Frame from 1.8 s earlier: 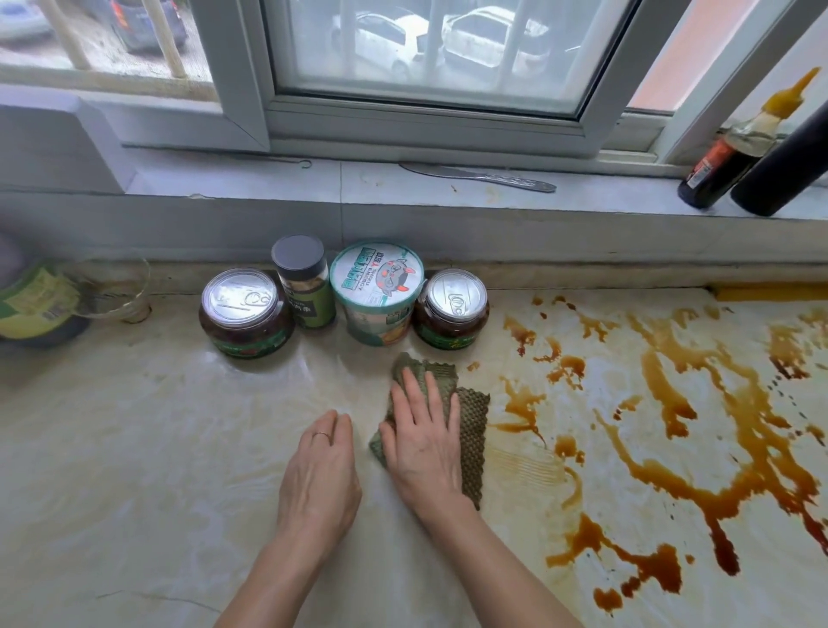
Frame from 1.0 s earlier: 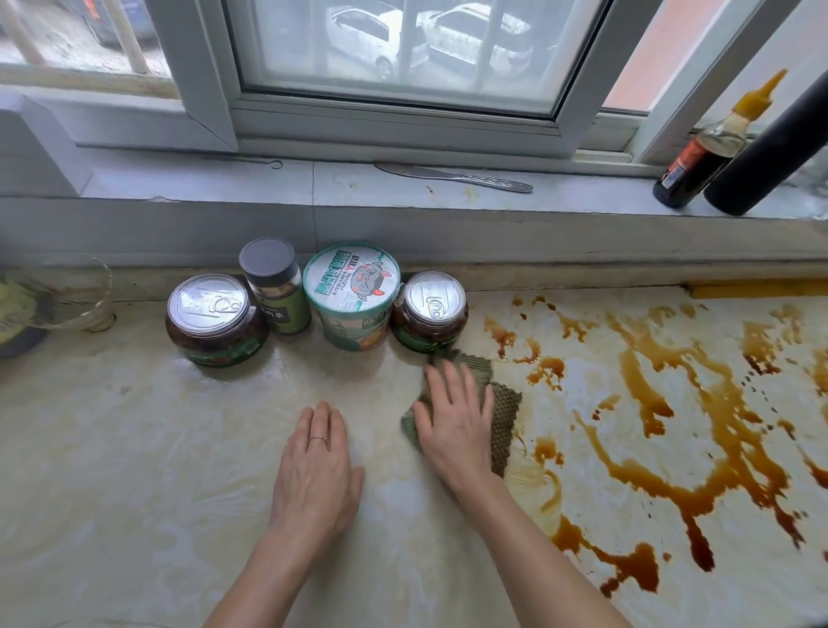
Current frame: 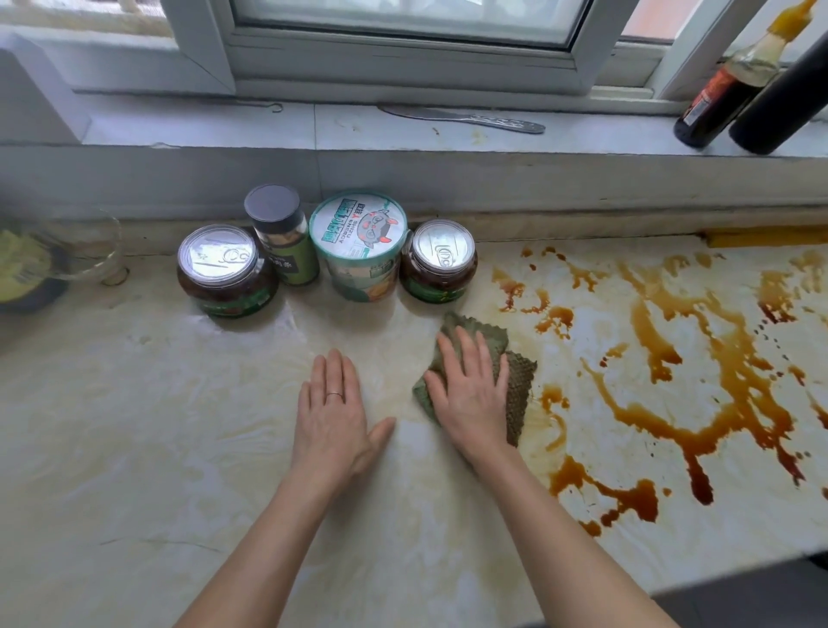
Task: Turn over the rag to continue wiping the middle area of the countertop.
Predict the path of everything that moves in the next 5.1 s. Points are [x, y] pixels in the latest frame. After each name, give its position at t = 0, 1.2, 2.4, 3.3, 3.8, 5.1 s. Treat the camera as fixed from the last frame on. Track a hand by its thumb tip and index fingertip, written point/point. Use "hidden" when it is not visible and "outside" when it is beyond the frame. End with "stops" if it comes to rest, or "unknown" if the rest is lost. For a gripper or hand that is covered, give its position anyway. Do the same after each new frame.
green cleaning rag: [479, 378] [487, 503] [615, 490] [603, 461] [555, 467] [527, 366]
left hand: [397, 407]/[342, 350] [391, 458]/[386, 401] [423, 513]/[421, 447] [427, 510]/[419, 444] [431, 509]/[422, 442] [452, 408]/[451, 380]
right hand: [430, 370]/[441, 334] [452, 521]/[430, 482] [586, 501]/[556, 467] [556, 466]/[539, 426] [523, 479]/[491, 446] [487, 380]/[472, 347]

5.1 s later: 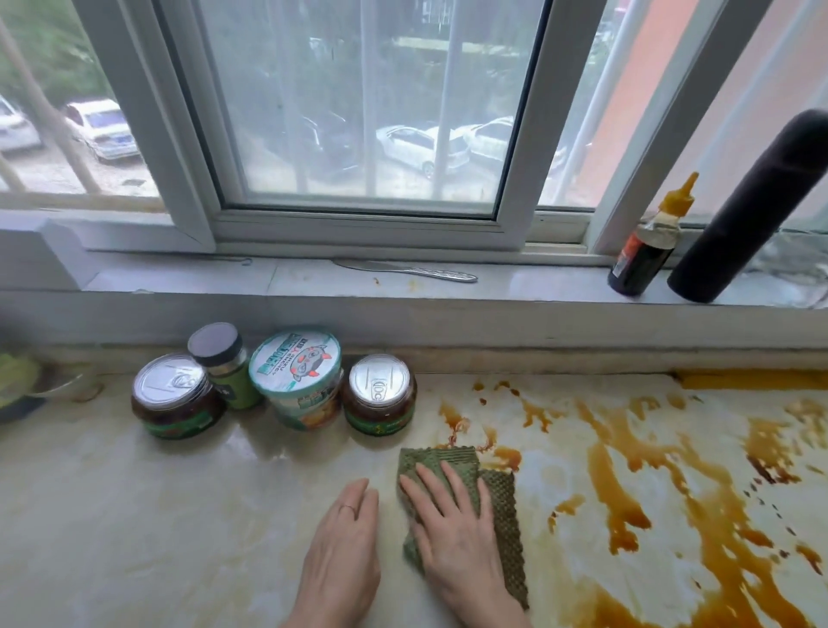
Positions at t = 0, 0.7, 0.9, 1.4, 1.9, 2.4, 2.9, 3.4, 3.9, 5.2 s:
green cleaning rag: [462, 515] [465, 433] [478, 418] [473, 414] [495, 415] [494, 411] [518, 436] [495, 512] [522, 554] outside
left hand: [365, 562]/[375, 526] [373, 549]/[389, 498] [379, 526]/[391, 499] [394, 496]/[398, 486] [411, 474]/[418, 433] [413, 473]/[420, 427] [410, 469]/[422, 421] [411, 473]/[421, 423] [409, 475]/[421, 429] [454, 623]/[472, 545]
right hand: [414, 530]/[406, 487] [427, 432]/[421, 405] [442, 412]/[436, 382] [438, 413]/[439, 384] [454, 406]/[461, 380] [460, 405]/[464, 382] [484, 422]/[495, 397] [458, 507]/[454, 464] [481, 556]/[476, 505] outside

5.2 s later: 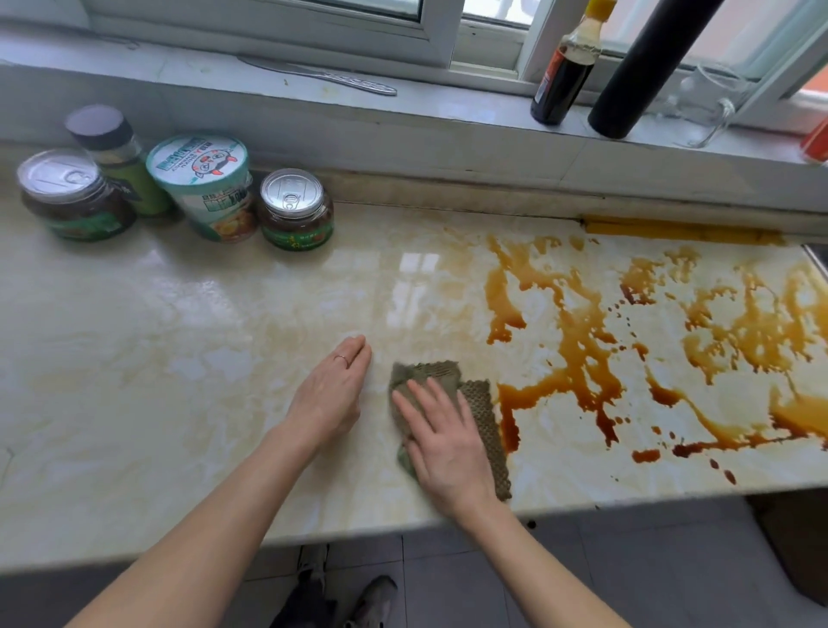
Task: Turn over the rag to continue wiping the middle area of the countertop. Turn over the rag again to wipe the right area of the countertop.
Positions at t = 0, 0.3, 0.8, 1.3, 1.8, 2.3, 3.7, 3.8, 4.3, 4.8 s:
green cleaning rag: [449, 425] [474, 423] [476, 438] [520, 276] [438, 321] [488, 359] [504, 418] [525, 427] [500, 453] [563, 454]
left hand: [347, 378]/[368, 327] [356, 382]/[367, 334] [430, 384]/[441, 380] [453, 366]/[455, 359] [419, 266]/[454, 294] [459, 359]/[464, 350] [371, 373]/[389, 336] [371, 375]/[389, 334] [379, 376]/[388, 333] [379, 383]/[388, 333]
right hand: [405, 439]/[397, 392] [430, 436]/[421, 389] [466, 397]/[451, 344] [555, 209]/[557, 206] [451, 331]/[449, 314] [552, 285]/[538, 291] [464, 425]/[461, 389] [480, 419]/[490, 383] [437, 464]/[450, 415] [514, 459]/[503, 416]

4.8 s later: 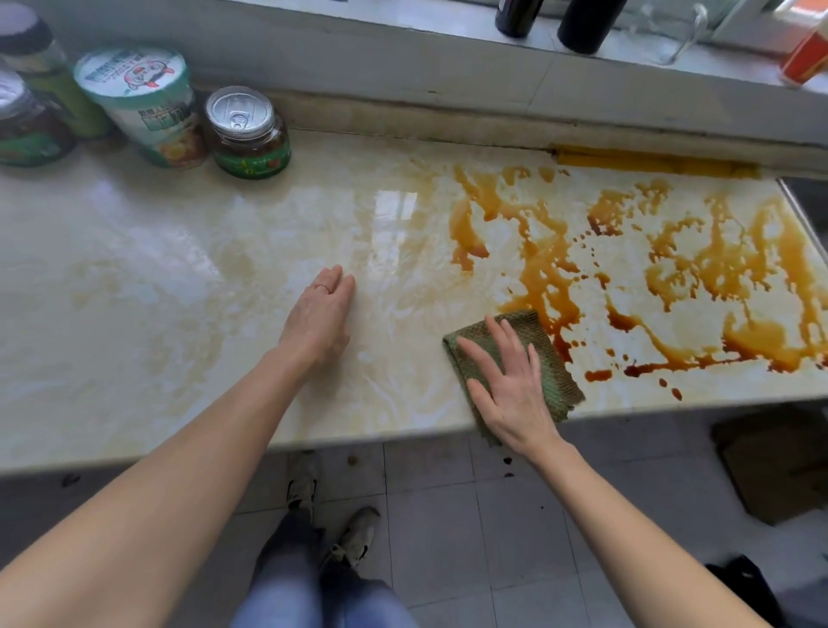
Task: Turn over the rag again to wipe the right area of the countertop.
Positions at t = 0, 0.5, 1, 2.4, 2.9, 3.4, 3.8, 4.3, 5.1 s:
green cleaning rag: [515, 370] [505, 330] [476, 306] [412, 235] [389, 179] [434, 174] [453, 191] [447, 238] [454, 297]
left hand: [336, 307]/[345, 259] [336, 312]/[346, 258] [335, 307]/[348, 255] [340, 205]/[341, 171] [341, 216]/[339, 174] [340, 212]/[340, 173] [345, 214]/[341, 172] [343, 215]/[341, 171] [387, 236]/[391, 194]
right hand: [468, 376]/[461, 338] [459, 320]/[460, 290] [434, 298]/[430, 265] [374, 235]/[373, 209] [357, 175]/[346, 160] [420, 168]/[423, 142] [439, 188]/[443, 166] [426, 234]/[427, 198] [429, 303]/[428, 261]

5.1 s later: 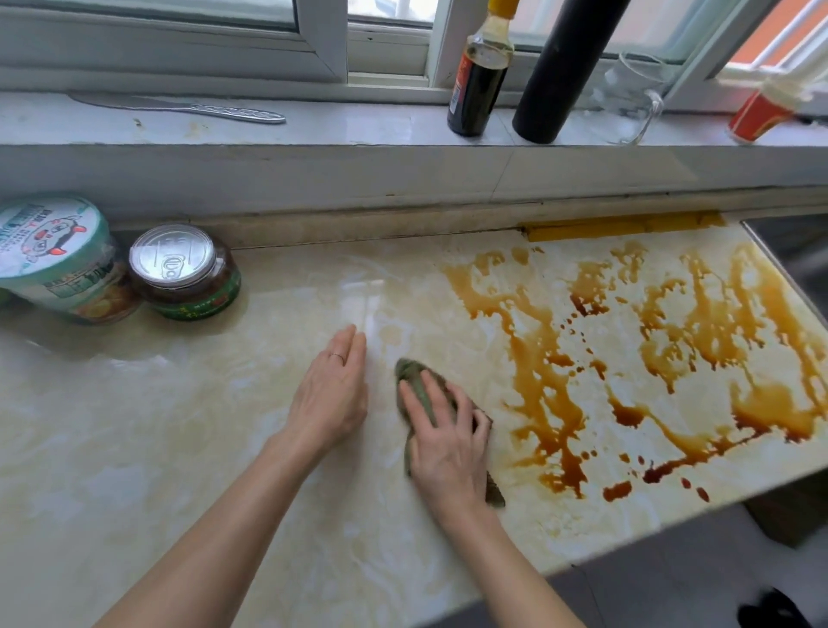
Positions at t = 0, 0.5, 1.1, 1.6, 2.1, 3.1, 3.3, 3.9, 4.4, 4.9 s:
green cleaning rag: [444, 425] [506, 458] [537, 514] [596, 510] [577, 514] [554, 448] [573, 440] [533, 424] [507, 389] [491, 354]
left hand: [359, 371]/[357, 320] [413, 426]/[420, 374] [435, 457]/[434, 404] [432, 461]/[434, 403] [431, 467]/[433, 403] [434, 467]/[435, 404] [431, 464]/[434, 403] [435, 437]/[437, 404] [426, 390]/[430, 359] [417, 361]/[413, 334]
right hand: [417, 436]/[409, 385] [483, 466]/[468, 417] [522, 543]/[488, 498] [572, 526]/[548, 480] [551, 535]/[528, 493] [531, 454]/[499, 422] [550, 434]/[522, 399] [501, 433]/[490, 393] [482, 405]/[457, 369] [468, 364]/[445, 333]

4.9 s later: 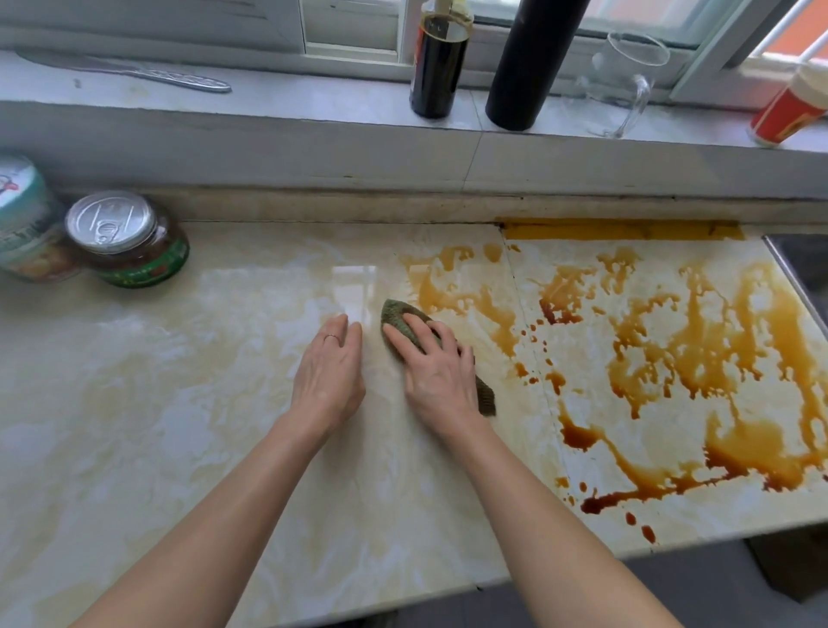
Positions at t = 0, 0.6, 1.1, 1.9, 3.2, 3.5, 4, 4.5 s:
green cleaning rag: [436, 355] [477, 323] [470, 297] [422, 254] [486, 261] [485, 269] [505, 320] [497, 365]
left hand: [348, 354]/[352, 325] [341, 338]/[352, 308] [344, 313]/[352, 270] [345, 305]/[350, 259] [362, 311]/[348, 267] [372, 312]/[347, 268] [369, 317]/[350, 267] [366, 320]/[349, 270]
right hand: [410, 362]/[391, 327] [454, 320]/[446, 280] [445, 288]/[441, 255] [406, 258]/[403, 227] [466, 264]/[467, 228] [474, 271]/[472, 235] [488, 323]/[490, 283] [477, 370]/[474, 324]

